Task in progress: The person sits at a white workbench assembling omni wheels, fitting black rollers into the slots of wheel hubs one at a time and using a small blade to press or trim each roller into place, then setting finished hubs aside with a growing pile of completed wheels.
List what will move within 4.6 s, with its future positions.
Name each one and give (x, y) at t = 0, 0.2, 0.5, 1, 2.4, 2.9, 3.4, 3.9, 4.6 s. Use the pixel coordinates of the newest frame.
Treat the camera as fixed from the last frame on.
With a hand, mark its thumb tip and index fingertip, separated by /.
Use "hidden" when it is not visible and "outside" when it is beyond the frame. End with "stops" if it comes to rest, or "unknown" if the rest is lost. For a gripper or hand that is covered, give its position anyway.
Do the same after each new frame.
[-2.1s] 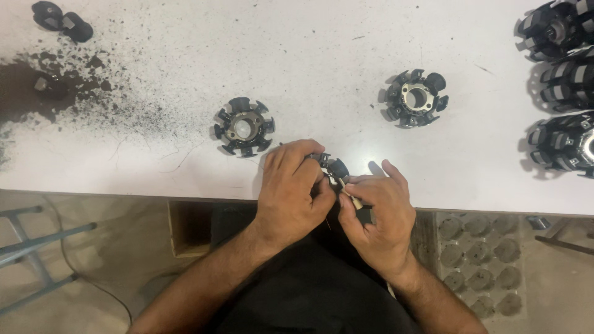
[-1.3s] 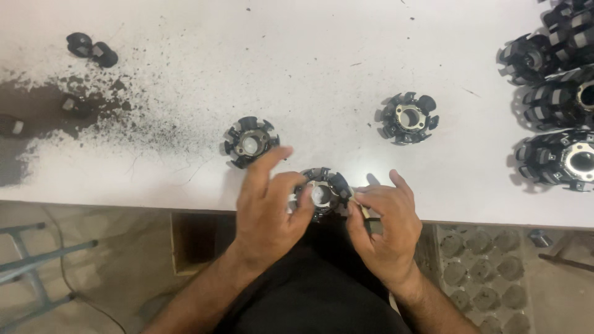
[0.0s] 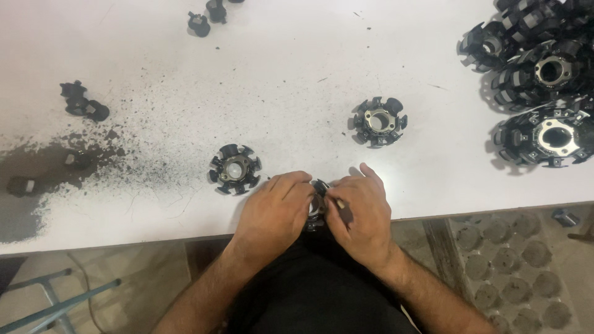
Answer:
black slotted wheel hub with metal center: (312, 205) (311, 205) (310, 205) (311, 204) (365, 157) stops
black slotted wheel hub with metal center: (235, 169) (235, 169) (235, 169) (235, 169) (284, 198) stops
small blade with taped handle: (338, 202) (337, 214) (332, 210) (332, 212) (315, 206) (311, 206) (313, 203) (311, 205) (312, 197)
left hand: (307, 201)/(308, 189) (306, 196)/(304, 186) (302, 198)/(301, 188) (300, 203)/(297, 193) (290, 202)/(282, 193) (289, 204)/(285, 195) (286, 197)/(281, 193) (286, 196)/(282, 191) (284, 193)/(273, 184)
right hand: (329, 201)/(332, 192) (327, 210)/(330, 204) (325, 210)/(328, 201) (324, 208)/(325, 201) (313, 209)/(313, 198) (304, 204)/(303, 195) (308, 203)/(307, 194) (306, 203)/(302, 197) (305, 195)/(305, 186)

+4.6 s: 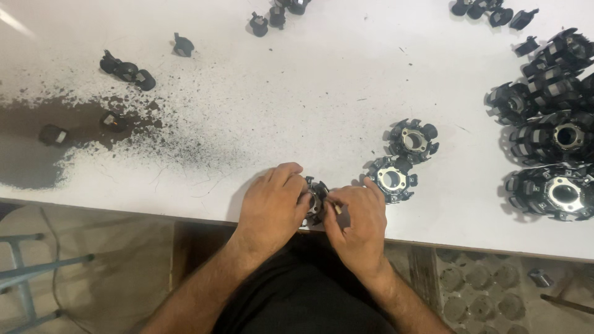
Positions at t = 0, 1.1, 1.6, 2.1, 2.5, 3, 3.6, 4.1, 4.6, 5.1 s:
black slotted wheel hub with metal center: (391, 179) (391, 179) (391, 179) (391, 179) (391, 179) (391, 179) (391, 179) (391, 179) (414, 146) (499, 124)
black slotted wheel hub with metal center: (305, 201) (307, 201) (309, 202) (308, 204) (306, 204) (305, 203) (311, 196) (408, 173) (443, 140) (517, 118)
black slotted wheel hub with metal center: (413, 140) (413, 140) (413, 140) (413, 140) (413, 140) (413, 140) (413, 140) (413, 140) (424, 142) (489, 131)
small blade with taped handle: (335, 207) (337, 203) (331, 211) (328, 209) (326, 207) (325, 209) (457, 187) (468, 195) (468, 204) (514, 199)
left hand: (308, 198)/(300, 188) (297, 195)/(298, 185) (302, 192)/(302, 185) (297, 198)/(296, 192) (298, 200)/(294, 193) (299, 201)/(295, 195) (324, 217)/(302, 145) (400, 207)/(400, 143) (425, 174)/(430, 104) (482, 162)/(486, 91)
right hand: (328, 204)/(332, 196) (328, 201)/(331, 193) (325, 211)/(328, 201) (322, 210)/(324, 199) (319, 207)/(323, 198) (317, 206)/(318, 197) (457, 195)/(473, 191) (467, 203)/(483, 197) (467, 212)/(481, 206) (520, 190)/(529, 190)

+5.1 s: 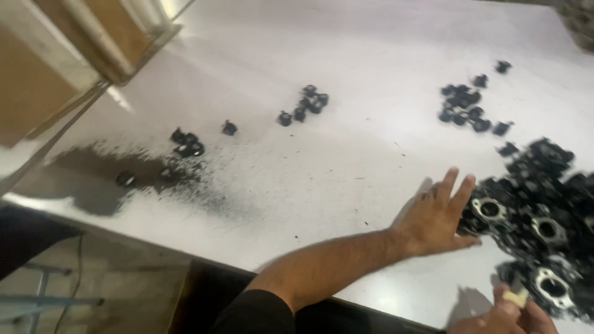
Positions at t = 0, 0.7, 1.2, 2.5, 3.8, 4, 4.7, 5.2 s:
small blade with taped handle: (515, 293) (385, 242) (374, 234) (369, 249) (330, 261) (333, 264) (324, 299) (324, 297)
bunch of small black rollers: (187, 144) (187, 144) (187, 144) (294, 210) (290, 209) stops
left hand: (473, 249)/(469, 185) (262, 216)/(259, 178) (169, 224)/(153, 192) (284, 215)/(289, 194) (307, 286)/(312, 273) (306, 288)/(309, 276) (308, 284)/(307, 276) (308, 285)/(307, 282)
right hand: (519, 284)/(530, 286) (387, 243)/(392, 245) (363, 224)/(373, 231) (368, 255)/(369, 254) (316, 292)/(322, 266) (317, 288)/(326, 272) (321, 298)/(326, 293) (320, 295)/(322, 288)

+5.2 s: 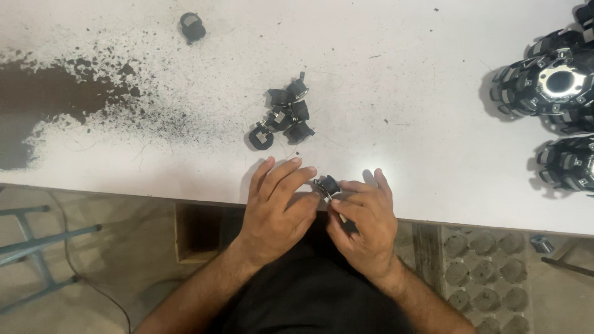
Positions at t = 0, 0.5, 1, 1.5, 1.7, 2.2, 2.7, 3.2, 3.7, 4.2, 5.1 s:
small blade with taped handle: (338, 212) (337, 215) (336, 214) (331, 199) (350, 172) (334, 169) (335, 172) (352, 192) (339, 226) (343, 226) (360, 170)
small black roller: (327, 186) (325, 187) (326, 186) (322, 185) (324, 185) (324, 190) (325, 193) (328, 199) (332, 204) (332, 203) (411, 124)
small black roller: (299, 133) (299, 133) (299, 133) (299, 133) (299, 133) (299, 133) (299, 133) (299, 133) (299, 133) (299, 133) (314, 160)
small black roller: (299, 111) (299, 111) (299, 111) (299, 111) (299, 111) (299, 111) (299, 111) (299, 111) (299, 111) (299, 111) (321, 134)
left hand: (317, 201)/(316, 198) (318, 200)/(313, 192) (316, 201)/(315, 195) (308, 197)/(304, 183) (314, 199)/(323, 167) (304, 198)/(306, 189) (311, 198)/(312, 190) (314, 206)/(305, 202) (320, 212)/(310, 211) (321, 214)/(313, 214) (311, 172)/(313, 148)
right hand: (331, 208)/(336, 204) (331, 209)/(337, 206) (331, 210)/(335, 211) (333, 206)/(332, 203) (342, 199)/(343, 184) (319, 204)/(329, 182) (319, 209)/(327, 184) (335, 214)/(344, 203) (335, 225)/(342, 223) (337, 224)/(345, 223) (352, 199)/(348, 183)

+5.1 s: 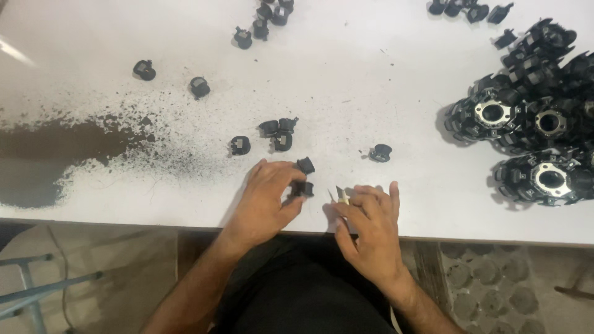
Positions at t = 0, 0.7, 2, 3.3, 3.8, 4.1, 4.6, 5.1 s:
small blade with taped handle: (343, 196) (327, 196) (318, 240) (322, 241) (316, 235) (322, 228) (327, 206) (326, 209)
small black roller: (302, 188) (310, 212) (312, 214) (310, 213) (309, 211) (309, 212) (311, 219) (311, 223)
small black roller: (305, 166) (310, 190) stops
left hand: (301, 200)/(301, 179) (301, 232)/(305, 221) (302, 226)/(301, 218) (302, 224)/(299, 219) (301, 224)/(299, 219) (301, 224)/(298, 215) (296, 229)/(295, 221) (305, 236)/(304, 227)
right hand: (338, 222)/(333, 207) (315, 228)/(320, 208) (315, 241)/(324, 233) (318, 238)/(321, 235) (316, 235)/(315, 233) (323, 235)/(318, 230) (313, 232)/(320, 213) (312, 239)/(318, 219)

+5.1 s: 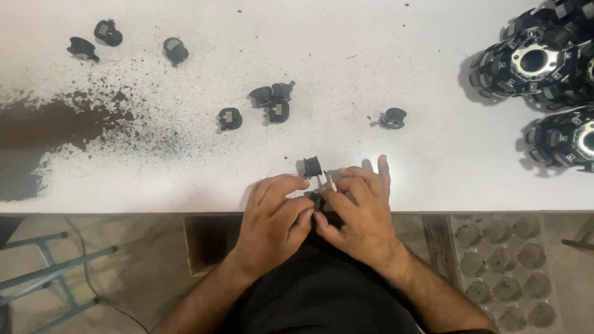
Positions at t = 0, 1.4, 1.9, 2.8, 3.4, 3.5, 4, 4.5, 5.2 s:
small blade with taped handle: (331, 182) (334, 222) (337, 219) (331, 218) (371, 162) (359, 167) (336, 167) stops
small black roller: (315, 200) (319, 198) (320, 197) (318, 196) (394, 133) stops
small black roller: (312, 167) (312, 167) (312, 167) (312, 167) (310, 159) (319, 167) (321, 184) stops
left hand: (309, 214)/(307, 205) (312, 212)/(305, 209) (311, 212)/(304, 208) (309, 214)/(302, 209) (298, 178)/(325, 153) (310, 180)/(325, 154) (312, 197)/(311, 184) (305, 199)/(316, 177) (314, 208)/(318, 185)
right hand: (317, 215)/(323, 193) (330, 220)/(332, 218) (332, 217)/(334, 215) (330, 221)/(330, 219) (374, 178)/(365, 171) (363, 182)/(353, 172) (325, 197)/(330, 177) (325, 198)/(334, 180) (324, 199)/(336, 181)

